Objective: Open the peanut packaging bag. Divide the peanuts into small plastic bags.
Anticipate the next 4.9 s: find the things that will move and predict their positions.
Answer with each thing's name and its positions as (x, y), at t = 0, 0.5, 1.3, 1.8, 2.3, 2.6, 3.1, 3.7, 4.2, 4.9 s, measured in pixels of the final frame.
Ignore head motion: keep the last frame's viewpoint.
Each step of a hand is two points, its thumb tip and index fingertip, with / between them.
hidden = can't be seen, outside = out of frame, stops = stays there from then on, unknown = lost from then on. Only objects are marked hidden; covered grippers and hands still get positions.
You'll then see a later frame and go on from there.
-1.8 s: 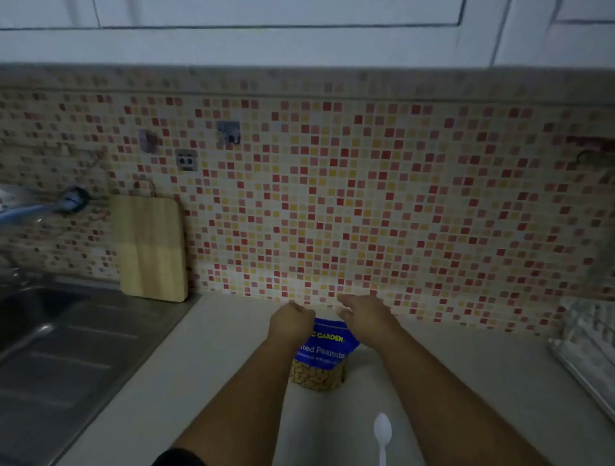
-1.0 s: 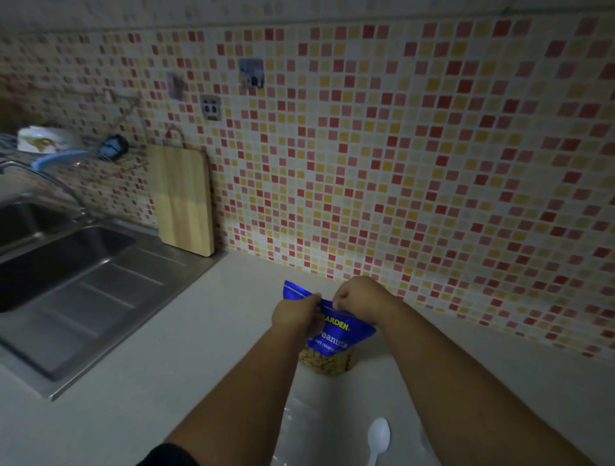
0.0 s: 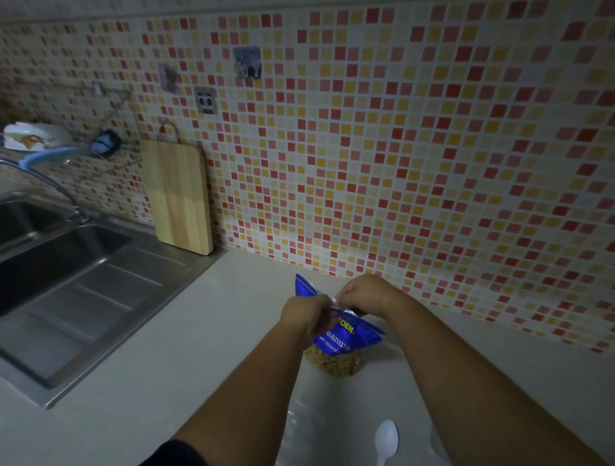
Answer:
white plastic spoon: (382, 456) (382, 456) (382, 456) (382, 456) (382, 456) (363, 460) (385, 392) (350, 305) (347, 313) (360, 313)
left hand: (332, 303)/(334, 308) (324, 312)/(326, 315) (322, 302)/(318, 315) (299, 295)/(311, 322) (351, 427)/(353, 434) (363, 414)/(364, 422) (354, 377)/(349, 381) (261, 351)/(261, 355) (265, 373)/(264, 377) (296, 399)/(295, 406)
right hand: (340, 302)/(339, 305) (360, 285)/(358, 289) (353, 279)/(350, 283) (387, 392)/(403, 399) (386, 425)/(398, 419) (375, 414)/(381, 418) (396, 410)/(392, 407) (364, 296)/(364, 286) (359, 291)/(359, 290) (324, 395)/(331, 399)

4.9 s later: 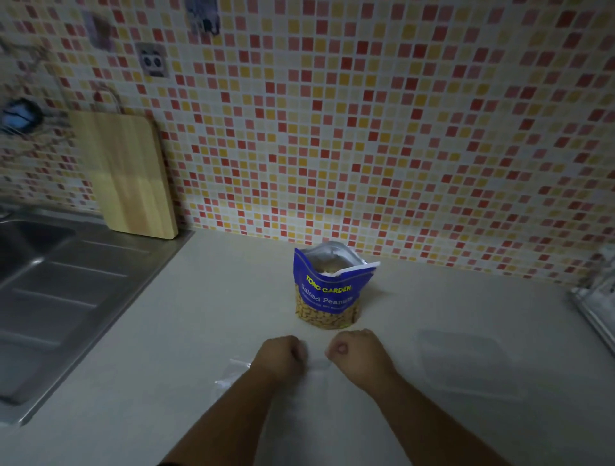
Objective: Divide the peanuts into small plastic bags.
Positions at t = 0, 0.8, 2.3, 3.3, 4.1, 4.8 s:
white plastic spoon: (352, 269) (352, 269) (352, 269) (352, 269) (344, 271) (338, 268)
small clear zip bag: (313, 377) (320, 358) (306, 348) (304, 322) (297, 266) (303, 259)
left hand: (299, 359)/(299, 365) (318, 341)/(318, 341) (300, 331)/(300, 336) (319, 331)/(305, 306) (309, 273)/(299, 250) (320, 268)/(306, 246)
right hand: (325, 349)/(331, 352) (321, 340)/(329, 340) (318, 327)/(319, 333) (313, 315)/(316, 326) (370, 262)/(372, 266) (354, 265)/(356, 267)

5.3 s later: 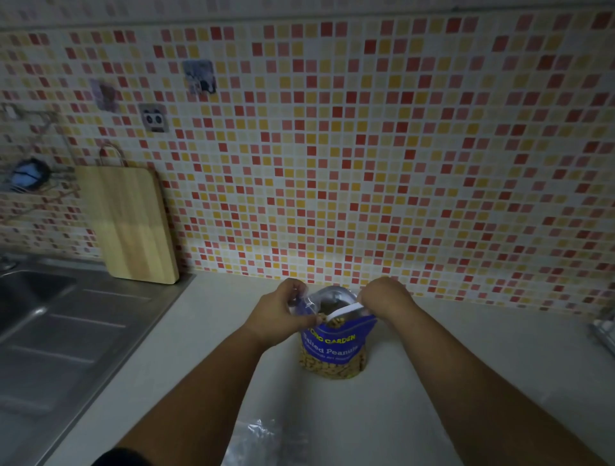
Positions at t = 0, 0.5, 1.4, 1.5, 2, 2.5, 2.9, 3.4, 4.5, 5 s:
white plastic spoon: (344, 310) (355, 304) (357, 288) (356, 286) (342, 247) (339, 313) (337, 316) (342, 307) (361, 280) (328, 263)
small clear zip bag: (304, 306) (297, 300) (317, 301) (320, 301) (314, 282) (300, 289) (300, 296) (301, 295) (313, 292) (320, 284)
left hand: (320, 317)/(305, 294) (313, 306)/(301, 280) (331, 311)/(323, 283) (335, 311)/(326, 283) (331, 286)/(316, 266) (317, 289)/(303, 271) (320, 299)/(304, 279) (321, 299)/(306, 279) (327, 304)/(315, 276) (335, 288)/(319, 266)
right hand: (367, 305)/(369, 310) (394, 296)/(390, 295) (392, 281)/(391, 291) (386, 273)/(384, 283) (365, 227)/(359, 225) (344, 312)/(349, 293) (353, 297)/(360, 306) (366, 293)/(368, 300) (397, 277)/(397, 285) (333, 244)/(331, 238)

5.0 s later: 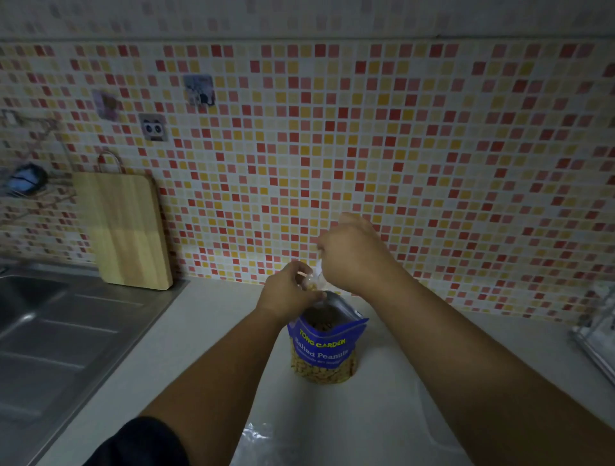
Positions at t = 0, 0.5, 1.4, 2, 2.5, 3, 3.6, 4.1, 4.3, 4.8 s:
white plastic spoon: (319, 268) (344, 270) (349, 320) stops
small clear zip bag: (311, 288) (295, 287) (310, 294) (338, 316) (408, 448) outside outside outside stops
small clear zip bag: hidden hidden hidden hidden hidden hidden hidden (297, 458) (297, 460) (305, 414)
left hand: (326, 293)/(311, 272) (314, 282)/(299, 267) (326, 284)/(306, 266) (317, 273)/(320, 276) (362, 354)/(366, 358) (363, 442)/(372, 453) (345, 413)/(343, 416) (296, 430)/(287, 435) (290, 426)/(292, 422) (295, 398)/(297, 392)
right hand: (324, 250)/(322, 244) (371, 248)/(372, 256) (323, 277)/(321, 282) (353, 272)/(347, 280) (398, 357)/(397, 362) (403, 441)/(395, 447) (387, 421)/(392, 414) (303, 443)/(301, 430) (305, 434)/(301, 440) (313, 396)/(307, 399)

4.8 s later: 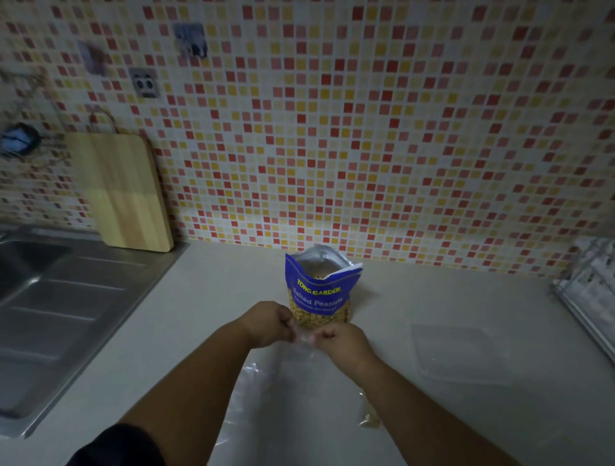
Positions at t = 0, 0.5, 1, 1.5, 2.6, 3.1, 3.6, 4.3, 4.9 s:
white plastic spoon: (346, 270) (346, 270) (346, 270) (346, 270) (328, 272) (328, 272) (331, 266) (349, 243) (323, 221)
small clear zip bag: (303, 351) (305, 340) (305, 333) (299, 319) (299, 250) (295, 249) (295, 248) (301, 253) (309, 243)
left hand: (293, 337)/(295, 333) (307, 322)/(306, 322) (314, 323)/(307, 310) (317, 332)/(306, 299) (315, 250)/(302, 241) (314, 249)/(301, 240) (315, 246)/(300, 239) (310, 261)/(302, 236) (327, 245)/(314, 227)
right hand: (310, 335)/(305, 338) (304, 328)/(313, 331) (317, 313)/(328, 324) (312, 311)/(318, 321) (345, 261)/(349, 256) (340, 262)/(341, 264) (353, 255)/(351, 263) (379, 243)/(387, 250) (331, 202)/(322, 201)

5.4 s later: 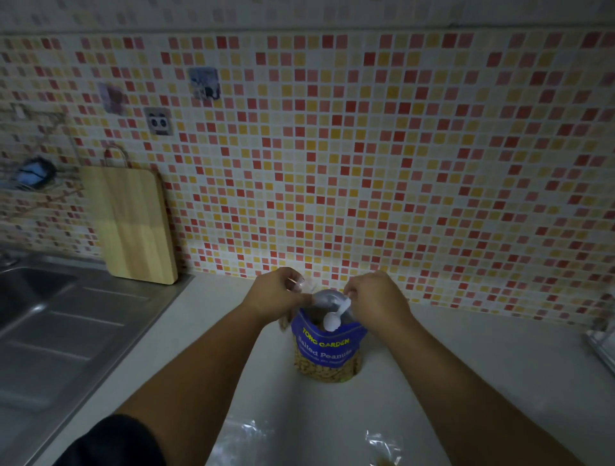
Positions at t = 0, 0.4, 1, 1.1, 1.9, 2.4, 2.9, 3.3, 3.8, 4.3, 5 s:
white plastic spoon: (341, 309) (334, 322) (340, 309) (342, 309) (353, 282) (330, 247) (343, 319) (358, 323) stops
small clear zip bag: (296, 299) (295, 299) (291, 293) (288, 293) (315, 293) (315, 287) (305, 290) (316, 301) (345, 333) outside outside
left hand: (314, 295)/(303, 281) (315, 297)/(303, 279) (308, 287)/(299, 271) (307, 285)/(297, 269) (329, 303)/(319, 277) (331, 281)/(318, 265) (322, 285)/(308, 270) (337, 293)/(318, 272) (329, 299)/(332, 307) (329, 433)/(331, 442) (314, 420)/(313, 424)
right hand: (353, 297)/(346, 291) (343, 303)/(346, 311) (369, 306)/(376, 309) (372, 305)/(369, 316) (383, 272)/(387, 282) (344, 220)/(337, 223) (353, 300)/(356, 308) (327, 279)/(335, 292) (367, 308)/(366, 319) (363, 437)/(362, 444) (357, 430)/(362, 413)

